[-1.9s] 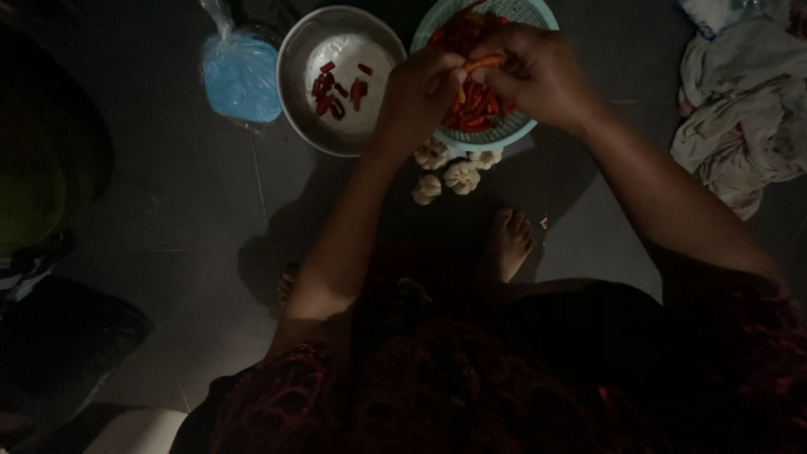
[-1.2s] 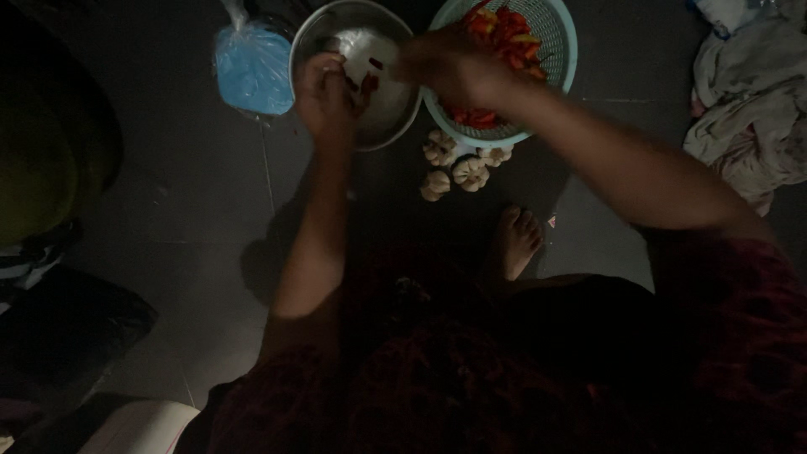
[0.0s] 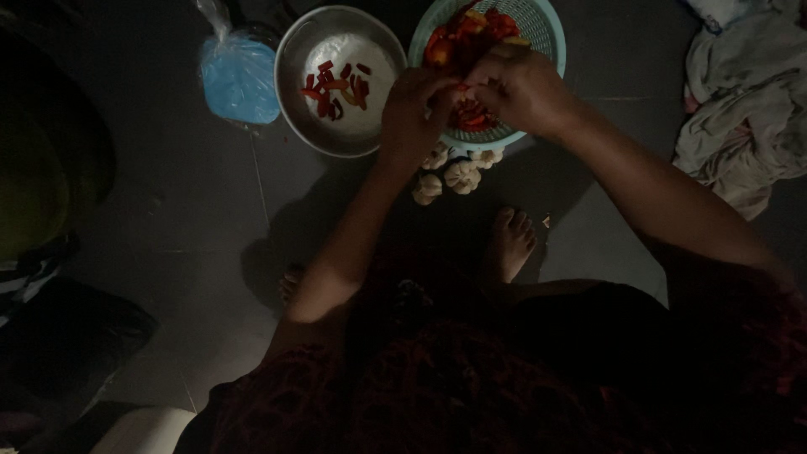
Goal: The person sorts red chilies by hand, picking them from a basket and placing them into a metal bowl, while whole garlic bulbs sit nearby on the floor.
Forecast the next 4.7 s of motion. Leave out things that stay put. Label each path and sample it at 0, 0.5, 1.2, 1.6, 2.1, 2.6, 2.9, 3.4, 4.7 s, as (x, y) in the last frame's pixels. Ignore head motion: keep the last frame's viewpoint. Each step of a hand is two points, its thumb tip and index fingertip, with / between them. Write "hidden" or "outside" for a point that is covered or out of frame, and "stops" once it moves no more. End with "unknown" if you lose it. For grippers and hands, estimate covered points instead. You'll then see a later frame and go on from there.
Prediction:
plump orange-red chili: (456, 86) (447, 76) (453, 87) (451, 90) (382, 89) (312, 88) stops
left hand: (452, 92)/(451, 81) (452, 93)/(453, 79) (447, 80)/(450, 71) (447, 87)/(452, 68) (354, 72)/(363, 77) (431, 87)/(430, 65) (454, 96)/(456, 84) (446, 98)/(445, 95) (460, 147)/(460, 129)
right hand: (470, 91)/(472, 82) (478, 64)/(481, 66) (472, 84)/(472, 83) (471, 76)/(466, 76) (446, 151)/(432, 136) (472, 78)/(468, 71) (481, 90)/(479, 82) (466, 95)/(463, 87) (446, 29)/(437, 15)

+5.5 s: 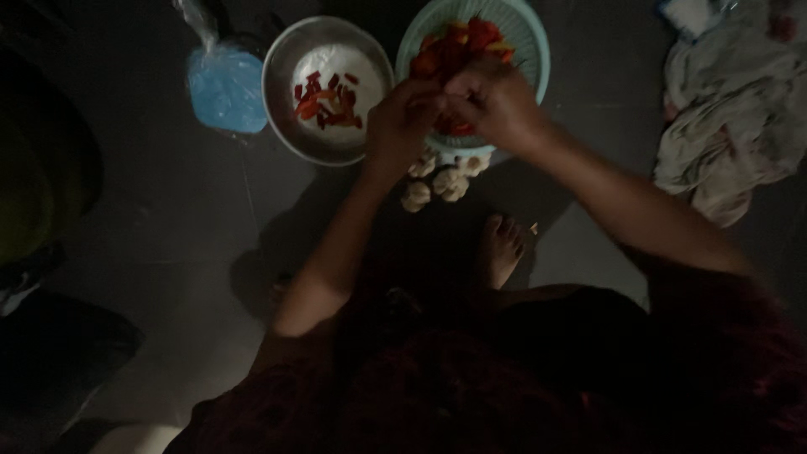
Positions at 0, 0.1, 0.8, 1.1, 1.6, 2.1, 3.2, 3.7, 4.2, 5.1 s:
long red chili: hidden hidden hidden hidden hidden hidden (450, 69) (406, 54) (347, 59) (330, 69)
left hand: (438, 99)/(434, 88) (435, 96)/(433, 89) (415, 105)/(424, 106) (356, 95)/(363, 89) (354, 90)/(350, 62) (397, 66)/(393, 39) (436, 78)/(437, 61) (398, 65)/(398, 54) (342, 70)/(340, 61) (320, 70)/(320, 74)
right hand: (447, 98)/(452, 96) (448, 94)/(455, 93) (451, 122)/(449, 125) (438, 154)/(425, 151) (480, 56)/(480, 32) (486, 83)/(471, 53) (465, 70)/(460, 56) (463, 13)/(456, 28) (376, 59)/(359, 49) (340, 69)/(335, 68)

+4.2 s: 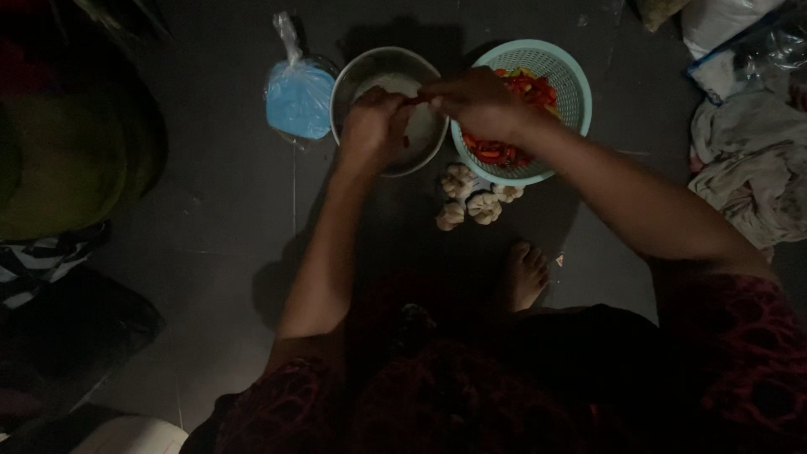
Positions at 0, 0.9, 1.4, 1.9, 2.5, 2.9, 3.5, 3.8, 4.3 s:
long red chili: (415, 100) (397, 107) hidden hidden hidden hidden hidden hidden hidden
red chili: hidden hidden hidden hidden (471, 128) (456, 94) (436, 110) (428, 102) (408, 106)
left hand: (409, 108)/(408, 101) (389, 106)/(388, 110) (462, 188)/(454, 188) (485, 160)/(476, 160) (470, 127)/(463, 126) (427, 115)/(425, 99) (443, 120)/(432, 120) (420, 115)/(420, 113) (416, 119)/(418, 115)
right hand: (439, 103)/(426, 93) (406, 107)/(401, 107) (440, 82)/(430, 71) (539, 124)/(536, 99) (481, 132)/(478, 125) (460, 87)/(453, 78) (438, 105)/(440, 95) (438, 104)/(437, 95) (424, 108)/(413, 97)

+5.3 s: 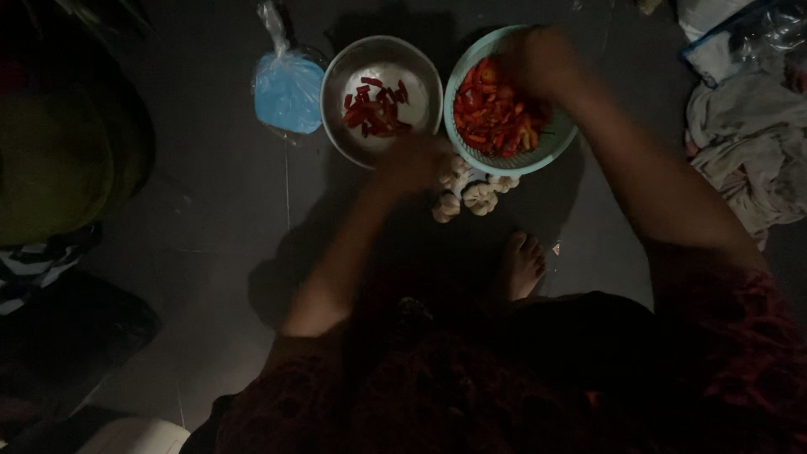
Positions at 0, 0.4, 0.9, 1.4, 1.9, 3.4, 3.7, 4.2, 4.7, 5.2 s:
thin red chili: hidden hidden (421, 100) (394, 97) (385, 87) hidden hidden hidden hidden hidden
red chili: hidden hidden hidden hidden hidden (488, 110) (488, 101) (482, 98) (476, 96) hidden
left hand: (444, 162)/(447, 157) (473, 132)/(465, 113) (408, 104)/(408, 99) (387, 98)/(387, 97) (375, 92)/(379, 88) (482, 111)/(482, 107) (476, 111)/(478, 108) (506, 185)/(500, 191) (469, 114)/(466, 104) (381, 89)/(397, 82)
right hand: (503, 69)/(495, 61) (508, 91)/(509, 73) (439, 96)/(436, 94) (408, 89)/(394, 81) (391, 75)/(388, 68) (497, 108)/(499, 96) (499, 94)/(499, 90) (490, 75)/(497, 78) (493, 82)/(488, 84) (458, 106)/(447, 85)

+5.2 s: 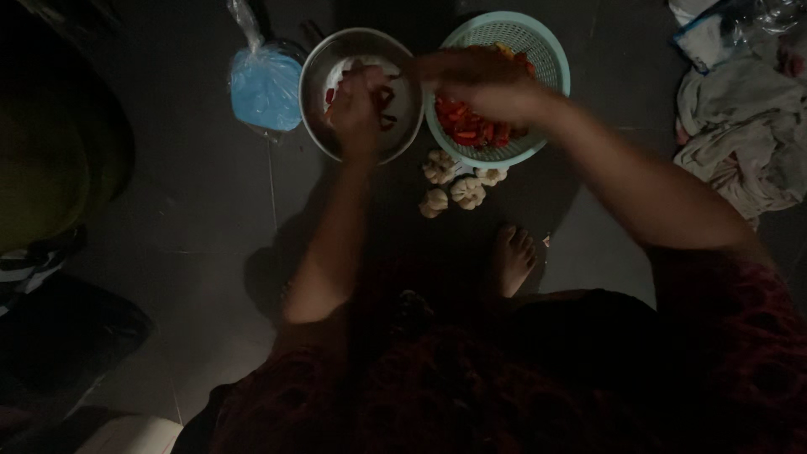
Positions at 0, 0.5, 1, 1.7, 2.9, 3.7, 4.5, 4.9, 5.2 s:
left hand: (359, 76)/(375, 69) (457, 114)/(460, 87) (494, 95)/(490, 84) (491, 77)/(472, 88) (384, 81)/(377, 68) (375, 66)/(373, 60) (411, 162)/(421, 141) (438, 134)/(443, 112) (477, 81)/(469, 46)
right hand: (438, 91)/(426, 70) (498, 131)/(495, 112) (527, 101)/(518, 74) (501, 69)/(494, 56) (392, 52)/(382, 36) (384, 48)/(375, 41) (493, 103)/(496, 68) (499, 88)/(487, 69) (485, 61)/(479, 37)

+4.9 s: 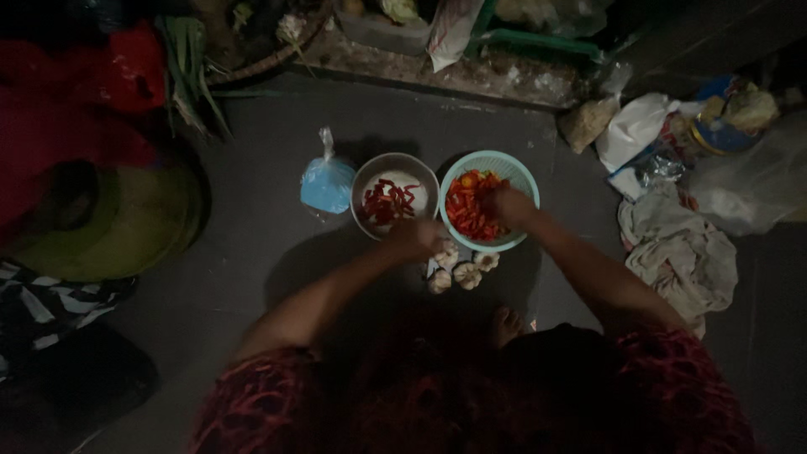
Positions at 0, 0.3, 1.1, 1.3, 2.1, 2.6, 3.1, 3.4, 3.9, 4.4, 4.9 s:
red chili: hidden (475, 191) (429, 172) (415, 177) (405, 195) (400, 194) (404, 195) (402, 193) hidden hidden hidden
left hand: (444, 242)/(448, 228) (474, 205)/(468, 183) (423, 188)/(420, 190) (407, 185)/(413, 180) (401, 207)/(393, 206) (397, 216)/(399, 207) (404, 203)/(394, 209) (390, 208)/(388, 201) (431, 273)/(424, 267) (480, 253)/(475, 249) (482, 205)/(480, 204)
right hand: (490, 217)/(480, 204) (479, 192)/(475, 178) (436, 168)/(433, 174) (422, 168)/(418, 174) (408, 197)/(403, 190) (407, 196)/(400, 182) (406, 194)/(400, 189) (409, 188)/(406, 185) (504, 194)/(513, 191) (500, 193)/(498, 180) (483, 217)/(481, 209)

